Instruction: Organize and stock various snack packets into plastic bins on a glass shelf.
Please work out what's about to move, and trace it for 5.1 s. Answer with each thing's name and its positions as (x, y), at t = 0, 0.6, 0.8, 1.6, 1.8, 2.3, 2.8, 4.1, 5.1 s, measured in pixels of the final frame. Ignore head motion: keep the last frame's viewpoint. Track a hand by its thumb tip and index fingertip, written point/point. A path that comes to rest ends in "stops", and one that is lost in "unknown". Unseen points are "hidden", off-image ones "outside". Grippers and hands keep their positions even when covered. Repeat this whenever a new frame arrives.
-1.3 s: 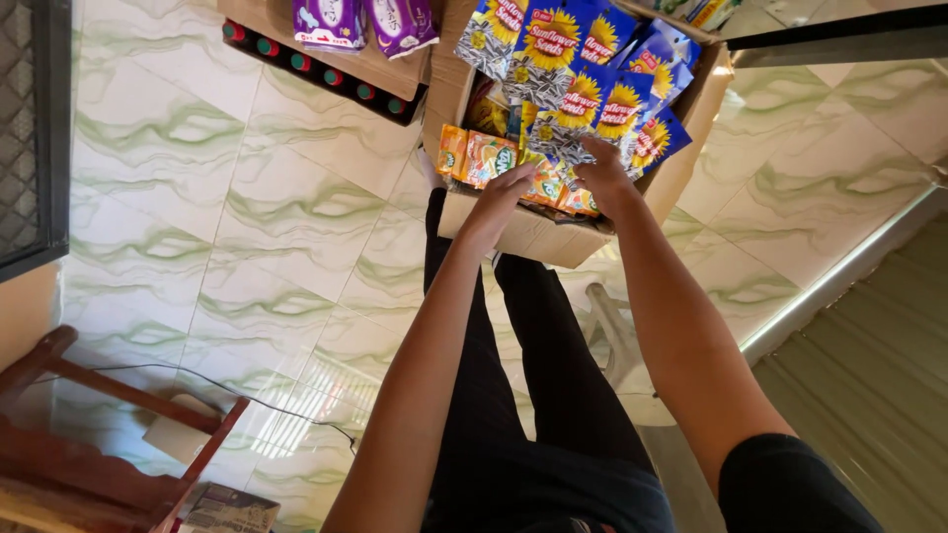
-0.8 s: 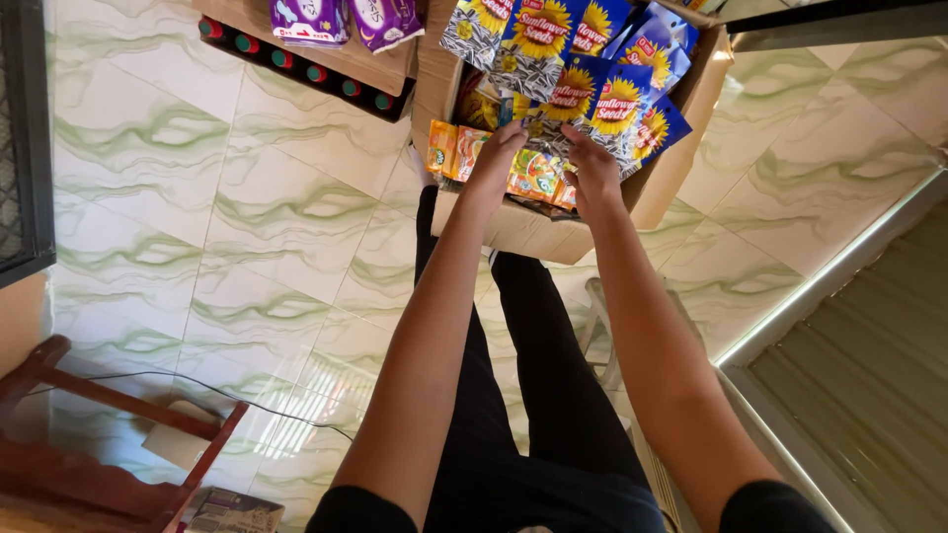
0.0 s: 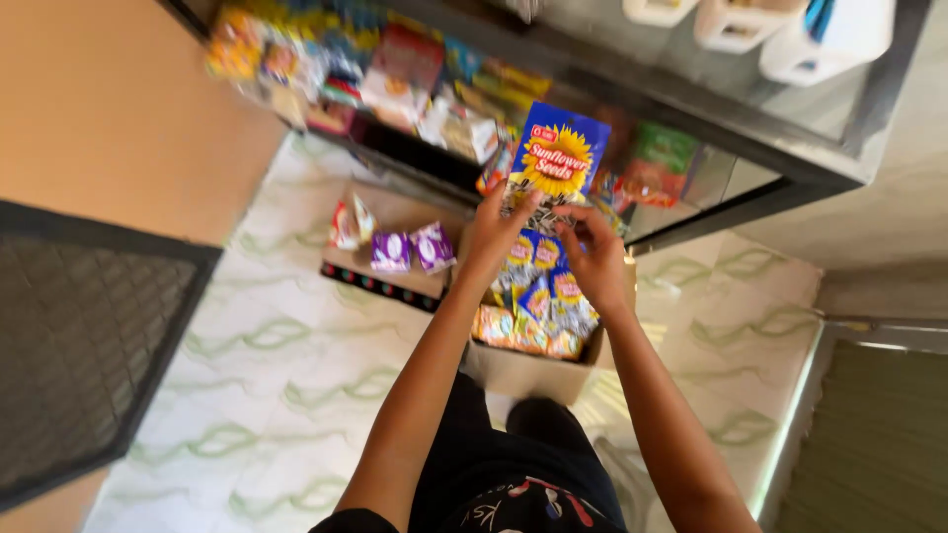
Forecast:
blue sunflower seed packets: (551, 167) outside outside hidden hidden hidden hidden hidden outside
blue sunflower seed packets: (567, 298) (567, 298) (567, 298) (567, 298) (567, 298) (511, 275) (512, 277) (463, 211) outside
left hand: (536, 195)/(530, 180) outside outside (479, 215)/(472, 202) (464, 251)/(470, 248) (472, 286)/(474, 274) (491, 292)/(478, 278) (448, 233)/(451, 204) (485, 114)/(482, 37)
right hand: (556, 228)/(557, 213) outside (600, 8)/outside (536, 236)/(520, 224) (524, 287)/(512, 275) (535, 293)/(538, 293) (515, 284)/(537, 283) (478, 234)/(482, 229) outside

